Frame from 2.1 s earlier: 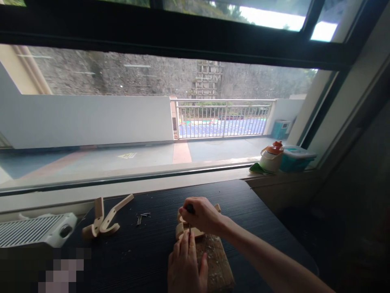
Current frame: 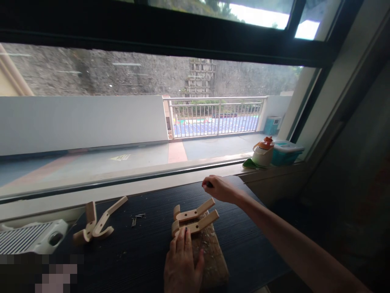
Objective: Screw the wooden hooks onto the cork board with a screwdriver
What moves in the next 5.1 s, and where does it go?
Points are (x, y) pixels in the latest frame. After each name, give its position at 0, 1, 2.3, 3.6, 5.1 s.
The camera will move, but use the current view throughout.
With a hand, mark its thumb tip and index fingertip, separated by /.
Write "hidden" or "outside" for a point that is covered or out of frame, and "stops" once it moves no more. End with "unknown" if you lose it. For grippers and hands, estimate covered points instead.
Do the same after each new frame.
black-handled screwdriver: (209, 185) (186, 210) (185, 213) (184, 214) (183, 217)
right hand: (204, 188)/(202, 189) (181, 211)/(187, 214) (186, 218)/(185, 216) stops

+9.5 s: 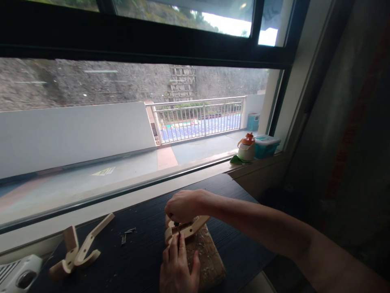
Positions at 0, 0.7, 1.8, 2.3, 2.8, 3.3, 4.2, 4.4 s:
right hand: (177, 219)/(177, 219) (170, 224)/(174, 221) (177, 226)/(172, 227) (170, 223)/(174, 220) (178, 228)/(172, 224) (177, 230)/(170, 228) (177, 230)/(173, 226) (177, 229)/(175, 224)

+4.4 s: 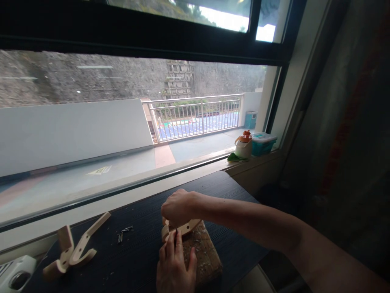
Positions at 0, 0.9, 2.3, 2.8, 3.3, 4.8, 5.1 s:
black-handled screwdriver: (175, 227) (175, 225) (174, 223) (173, 218) (175, 226) hidden hidden
right hand: (173, 227)/(171, 222) (174, 221)/(167, 223) (178, 218)/(172, 221) (178, 221)/(176, 216) (172, 226)/(170, 219) (171, 227)/(170, 221) (168, 227)/(170, 231)

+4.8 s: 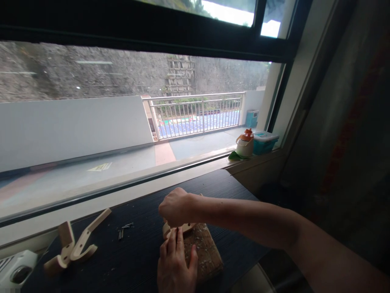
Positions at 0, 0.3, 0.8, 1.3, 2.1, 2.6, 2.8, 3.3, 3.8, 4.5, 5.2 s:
right hand: (172, 224)/(172, 219) (169, 225)/(171, 229) (173, 224)/(168, 220) (176, 222)/(174, 214) (173, 223)/(173, 223) (172, 224)/(170, 221) (176, 228)/(169, 221) (172, 220)/(169, 221) (175, 226)/(174, 227) (176, 225)/(173, 225) (175, 223)/(172, 223)

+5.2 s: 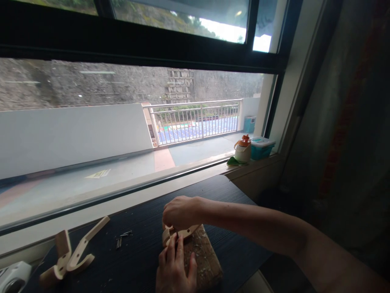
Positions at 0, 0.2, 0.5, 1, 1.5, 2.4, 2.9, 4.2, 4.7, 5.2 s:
right hand: (175, 229)/(171, 229) (171, 231)/(168, 227) (174, 232)/(172, 228) (173, 229)/(177, 223) (171, 231)/(169, 227) (173, 232)/(174, 222) (174, 230)/(174, 233) (173, 229)/(176, 232) (173, 230)/(169, 230) (173, 232)/(172, 232)

